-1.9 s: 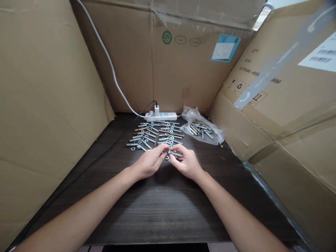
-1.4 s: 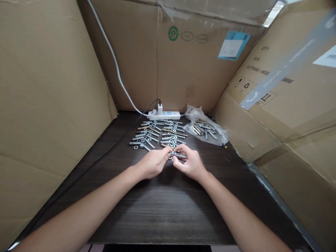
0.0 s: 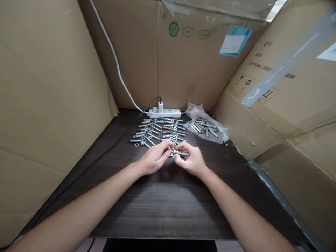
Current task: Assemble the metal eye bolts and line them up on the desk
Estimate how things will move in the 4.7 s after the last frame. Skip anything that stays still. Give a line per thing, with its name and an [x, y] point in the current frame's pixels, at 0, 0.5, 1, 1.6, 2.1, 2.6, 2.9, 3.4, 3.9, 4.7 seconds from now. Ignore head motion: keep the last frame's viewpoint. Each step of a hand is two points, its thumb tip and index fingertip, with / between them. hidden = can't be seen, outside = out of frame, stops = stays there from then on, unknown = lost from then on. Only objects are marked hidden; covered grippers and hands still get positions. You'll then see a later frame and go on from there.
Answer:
left hand: [171, 151]/[173, 152] [172, 151]/[175, 154] [172, 151]/[174, 150] [172, 153]/[170, 160] [173, 152]/[175, 154] [173, 152]/[175, 152] [173, 152]/[172, 157] [173, 151]/[175, 152] stops

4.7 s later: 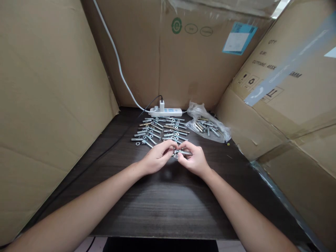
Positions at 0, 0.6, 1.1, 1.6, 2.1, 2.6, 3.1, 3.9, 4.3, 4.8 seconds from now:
silver metal bolt: [183, 153] [183, 153] [179, 154] [180, 154] [181, 151] [179, 154] [185, 145] [202, 135] [203, 134] [206, 133]
left hand: [174, 151]/[178, 151] [173, 147]/[169, 150] [172, 148]/[172, 153] [172, 147]/[173, 155] [173, 148]/[171, 155] [177, 151]/[173, 156] [175, 140]/[172, 145] [193, 135]/[192, 133] [198, 135]/[198, 133] [201, 140]/[203, 138]
right hand: [178, 156]/[179, 153] [177, 156]/[178, 154] [173, 157]/[170, 152] [173, 156]/[170, 152] [175, 153]/[177, 154] [175, 158]/[176, 156] [186, 147]/[187, 146] [204, 137]/[201, 134] [204, 136]/[200, 133] [211, 133]/[204, 133]

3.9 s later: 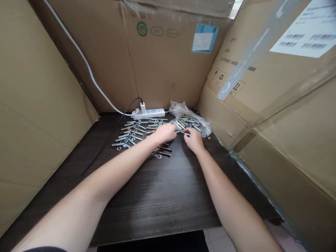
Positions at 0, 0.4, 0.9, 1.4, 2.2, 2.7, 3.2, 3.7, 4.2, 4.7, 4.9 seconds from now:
silver metal bolt: hidden hidden hidden hidden hidden hidden hidden hidden [200, 130] [166, 133] [154, 143]
left hand: [175, 134]/[175, 132] [180, 134]/[180, 132] [184, 139]/[185, 136] [179, 133]/[184, 130] [159, 157]/[166, 158] unknown
right hand: [186, 135]/[183, 133] [186, 134]/[182, 132] [191, 131]/[185, 131] [192, 130]/[186, 130] [199, 129]/[195, 128] [198, 129]/[195, 128] [198, 129]/[195, 128] [198, 131]/[197, 128] [198, 131]/[198, 131] [172, 135]/[169, 134] [159, 145]/[156, 145]

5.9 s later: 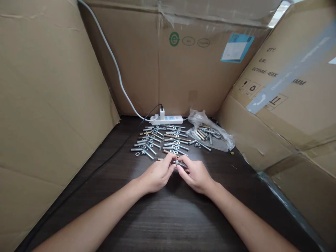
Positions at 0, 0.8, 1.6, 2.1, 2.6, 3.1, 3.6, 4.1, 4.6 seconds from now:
left hand: [175, 166]/[178, 163] [173, 166]/[176, 168] [175, 165]/[173, 172] [175, 165]/[178, 165] [176, 165]/[176, 169] [175, 167]/[181, 165] stops

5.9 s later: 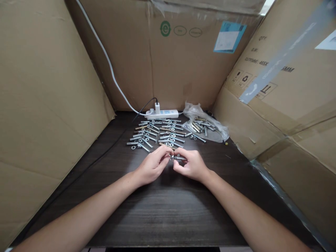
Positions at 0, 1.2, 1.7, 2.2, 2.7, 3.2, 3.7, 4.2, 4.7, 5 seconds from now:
left hand: [170, 157]/[172, 158] [170, 158]/[172, 160] [170, 158]/[173, 159] [171, 158]/[172, 163] [170, 158]/[173, 158] [171, 159]/[173, 161] [170, 158]/[172, 158] [171, 159]/[171, 165] [170, 158]/[172, 161] [171, 158]/[170, 164]

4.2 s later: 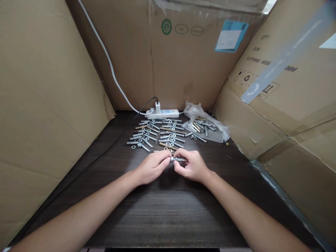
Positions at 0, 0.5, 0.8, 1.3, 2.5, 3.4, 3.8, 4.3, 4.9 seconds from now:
left hand: [171, 159]/[171, 165] [171, 158]/[172, 160] [171, 158]/[170, 164] [172, 162]/[172, 159] [169, 152]/[168, 162] [170, 153]/[168, 163] [169, 156]/[166, 164] [176, 161]/[168, 168] [179, 158]/[178, 161]
right hand: [176, 163]/[175, 161] [176, 163]/[175, 160] [176, 163]/[175, 160] [175, 162]/[174, 159] [171, 162]/[166, 155] [170, 163]/[168, 155] [170, 161]/[169, 154] [168, 167]/[167, 159] [174, 164]/[169, 150]

